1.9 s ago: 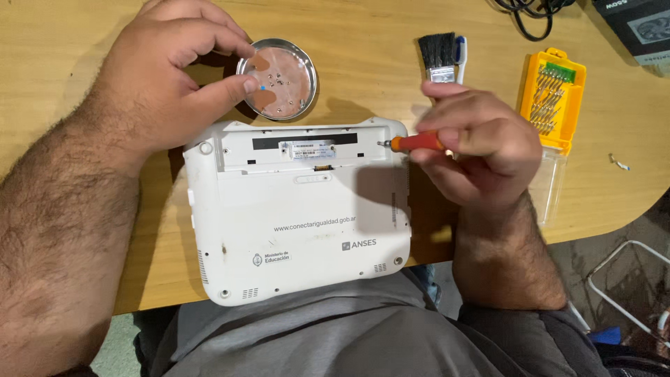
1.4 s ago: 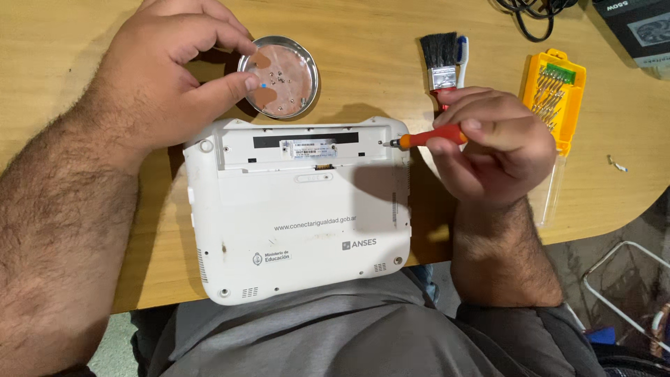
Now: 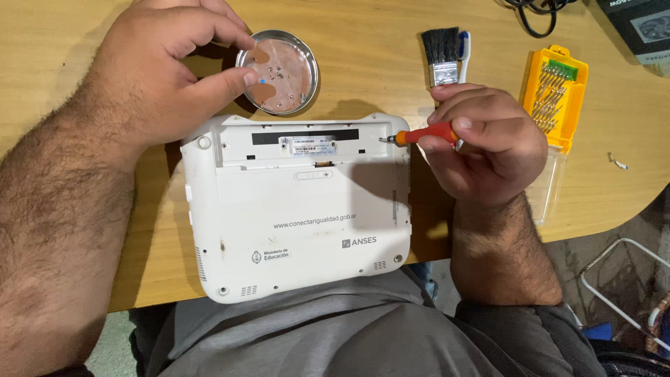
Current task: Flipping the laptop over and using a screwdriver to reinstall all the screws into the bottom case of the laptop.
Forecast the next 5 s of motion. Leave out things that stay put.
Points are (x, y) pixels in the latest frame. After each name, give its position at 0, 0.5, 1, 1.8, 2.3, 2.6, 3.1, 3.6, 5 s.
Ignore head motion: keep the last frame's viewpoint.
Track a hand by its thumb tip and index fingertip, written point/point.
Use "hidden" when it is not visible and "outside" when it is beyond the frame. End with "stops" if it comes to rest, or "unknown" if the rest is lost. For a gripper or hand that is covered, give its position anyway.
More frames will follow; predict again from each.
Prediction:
right hand: (423, 140)/(463, 135) (423, 139)/(462, 135) (426, 141)/(460, 136) (427, 149)/(457, 147) (430, 142)/(454, 146) (418, 147)/(458, 140) (425, 148)/(472, 140) (421, 147)/(468, 149) (457, 146)/(446, 131)

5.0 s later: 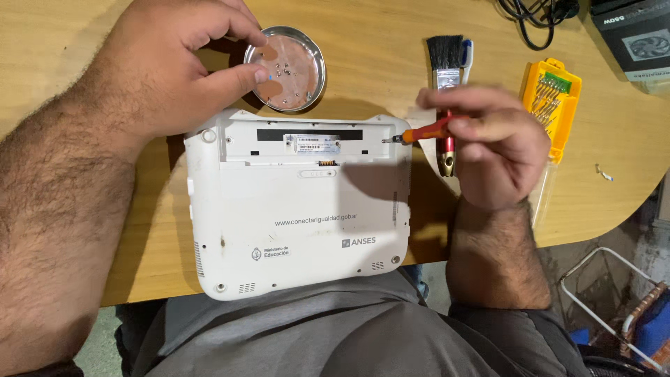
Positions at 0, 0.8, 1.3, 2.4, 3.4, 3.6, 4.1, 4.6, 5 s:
left hand: (263, 71)/(270, 53) (264, 71)/(268, 52) (261, 71)/(267, 49) (270, 73)/(269, 55) (271, 82)/(271, 59) (269, 88)/(270, 58) (255, 119)/(235, 109) (254, 128)/(233, 115) (339, 183)/(340, 167)
right hand: (464, 151)/(454, 136) (435, 145)/(438, 119) (455, 134)/(462, 114) (397, 141)/(407, 153) (396, 146)/(406, 149) (395, 146)/(409, 153) (395, 148)/(404, 148) (394, 142)/(403, 145) (364, 179)/(374, 173)

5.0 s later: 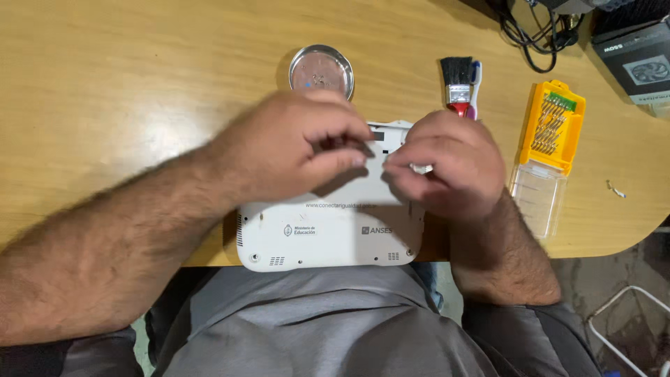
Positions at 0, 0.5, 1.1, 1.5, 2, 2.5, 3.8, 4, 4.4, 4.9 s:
red and orange screwdriver: hidden hidden (450, 177) (442, 181) (443, 184) (442, 187) (438, 183) (436, 183) (433, 189) (350, 275)
tiny metal screw: hidden (373, 177) (370, 175) (370, 176) (368, 176) (369, 177) (370, 172) (368, 171) (342, 214) (310, 266)
left hand: (365, 164)/(366, 153) (374, 184)/(370, 181) (361, 178)/(362, 178) (364, 178)/(362, 178) (365, 181)/(362, 179) (363, 181)/(363, 183) (362, 176)/(365, 173) (363, 176)/(361, 174) (360, 187)/(364, 162) (297, 139)/(294, 134)
right hand: (385, 166)/(394, 160) (373, 184)/(381, 173) (465, 193)/(503, 203) (461, 200)/(496, 210) (457, 202)/(498, 213) (455, 207)/(491, 215) (433, 195)/(485, 194) (429, 192)/(481, 189) (432, 203)/(495, 195) (355, 301)/(366, 292)

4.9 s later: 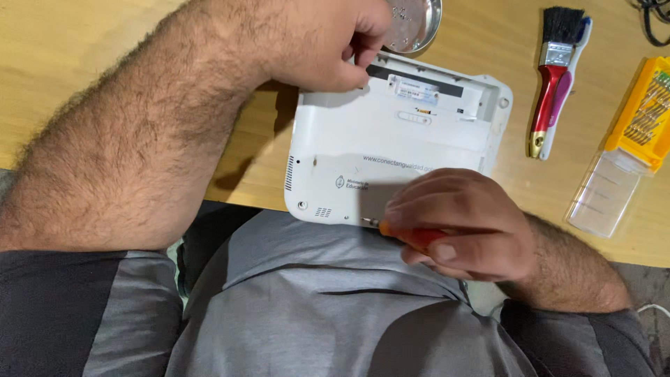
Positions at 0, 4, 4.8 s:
red and orange screwdriver: (414, 234) (377, 235) (366, 240)
right hand: (411, 264)/(437, 254) (358, 271)/(382, 258) (367, 265)/(395, 269)

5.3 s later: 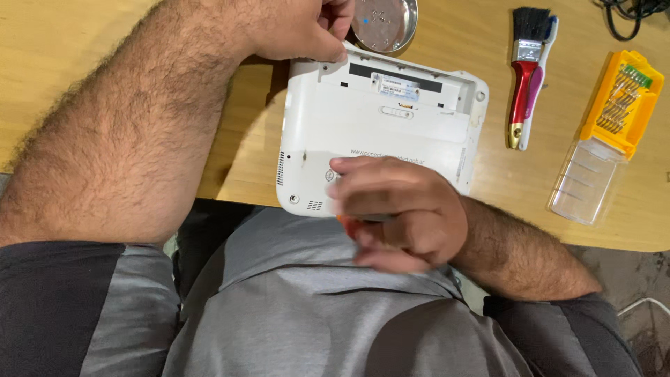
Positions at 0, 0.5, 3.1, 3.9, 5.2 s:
red and orange screwdriver: (350, 224) (352, 238) (485, 99) (503, 55) (478, 16)
white laptop: (380, 139) (381, 139) (370, 145) (356, 144) (375, 154)
left hand: (340, 62)/(330, 50) (337, 62)/(330, 50) (337, 60)/(327, 50) (327, 61)/(310, 40) (345, 31)/(360, 13)
right hand: (360, 266)/(368, 244) (354, 262)/(366, 255) (505, 104)/(546, 82) (529, 44)/(539, 34) (479, 39)/(516, 9)

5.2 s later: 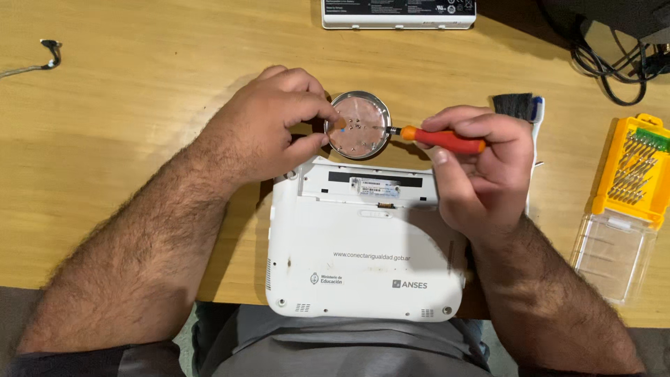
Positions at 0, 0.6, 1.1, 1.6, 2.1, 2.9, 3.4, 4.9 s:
red and orange screwdriver: (434, 138) (406, 146) (435, 146) (419, 133) (425, 137) (442, 147) (439, 163) (481, 188)
tiny metal screw: hidden hidden hidden hidden (366, 135) (363, 161) (367, 166) (441, 192)
left hand: (324, 142)/(335, 127) (330, 146)/(335, 125) (353, 171)/(358, 138) (339, 154)/(350, 134) (339, 156)/(362, 134) (375, 173)/(371, 163) (374, 177)/(365, 166) (326, 137)/(325, 138)
right hand: (441, 155)/(468, 137) (410, 157)/(421, 139) (453, 157)/(474, 141) (427, 144)/(442, 127) (433, 150)/(453, 132) (462, 156)/(487, 135) (458, 178)/(488, 160) (478, 194)/(493, 178)

